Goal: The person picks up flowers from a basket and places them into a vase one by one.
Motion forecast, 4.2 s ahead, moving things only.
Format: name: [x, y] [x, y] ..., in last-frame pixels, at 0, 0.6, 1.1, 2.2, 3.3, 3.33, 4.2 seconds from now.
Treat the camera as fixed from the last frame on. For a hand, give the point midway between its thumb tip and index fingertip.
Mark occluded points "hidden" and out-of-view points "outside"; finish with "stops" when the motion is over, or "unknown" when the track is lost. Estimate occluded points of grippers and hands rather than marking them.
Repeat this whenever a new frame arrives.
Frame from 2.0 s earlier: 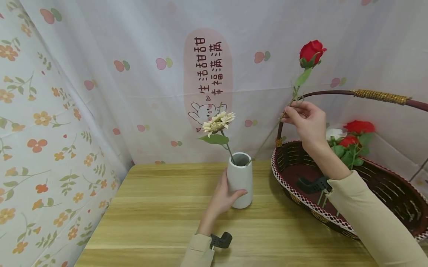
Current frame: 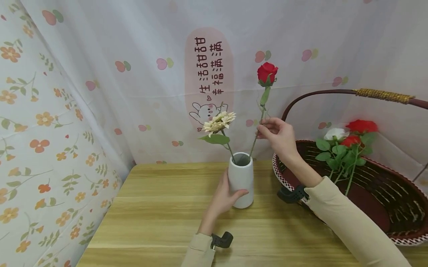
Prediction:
small red rosebud: [263, 110] [253, 120] [251, 124] [246, 129] [239, 133] stops
right hand: [262, 126] [254, 136] [253, 141] [250, 149] [246, 154] [246, 154] [250, 155]

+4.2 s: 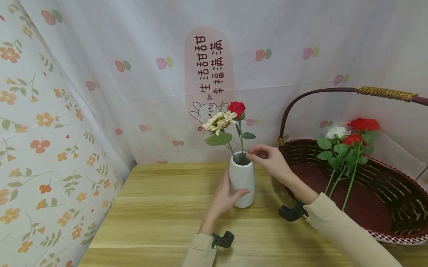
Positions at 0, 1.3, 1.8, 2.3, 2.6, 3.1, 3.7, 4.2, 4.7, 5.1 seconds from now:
right hand: [251, 155] [275, 156] [293, 151] [314, 146] [325, 145] [341, 144] [362, 146] [367, 154] [364, 159] [365, 159]

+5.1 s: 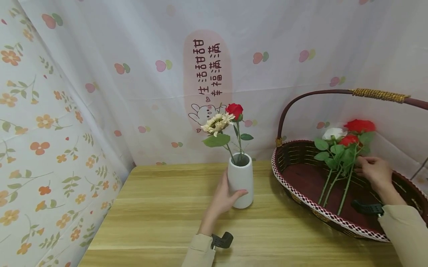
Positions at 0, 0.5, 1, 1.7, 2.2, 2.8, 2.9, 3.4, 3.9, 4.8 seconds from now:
large long-stemmed red rose: [355, 155] [356, 155] [356, 154] [362, 149] [362, 144] [365, 136] [365, 134] [361, 134] [347, 133] [325, 140]
right hand: [361, 160] [356, 161] [359, 163] [363, 157] [362, 150] [366, 141] [367, 139] [364, 135] [350, 137] [324, 147]

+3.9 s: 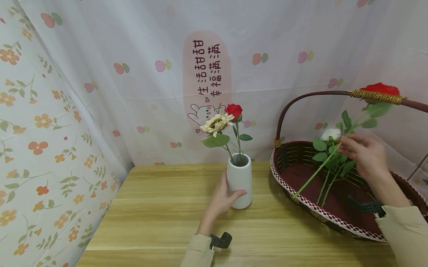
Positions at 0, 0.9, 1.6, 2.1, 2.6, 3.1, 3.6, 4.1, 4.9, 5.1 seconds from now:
large long-stemmed red rose: [348, 132] [326, 139] [306, 139] [298, 135] [294, 123] [294, 105] [299, 91] [305, 81] [286, 92] [280, 98]
right hand: [348, 138] [323, 148] [305, 153] [296, 150] [293, 138] [293, 121] [296, 106] [296, 96] [280, 108] [275, 113]

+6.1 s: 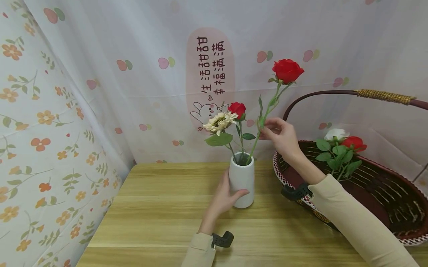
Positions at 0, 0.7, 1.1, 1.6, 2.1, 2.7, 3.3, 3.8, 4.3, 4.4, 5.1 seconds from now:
large long-stemmed red rose: [267, 112] [258, 120] [253, 124] [246, 125] stops
right hand: [264, 126] [256, 137] [252, 144] [248, 147] [246, 147] [250, 148] [261, 150] [281, 145] [302, 143] [306, 142] [335, 143]

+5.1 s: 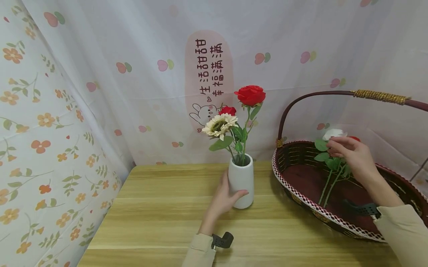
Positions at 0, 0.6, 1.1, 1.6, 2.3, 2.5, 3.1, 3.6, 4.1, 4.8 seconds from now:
leafy red rose: [342, 167] [342, 167] [342, 167] [342, 167] [343, 165] [343, 164] [343, 165] [346, 164] [352, 161] [357, 151]
right hand: [333, 143] [346, 151] [348, 164] [348, 169] [346, 174] [343, 176] [342, 177] [345, 173] [350, 167] [357, 152]

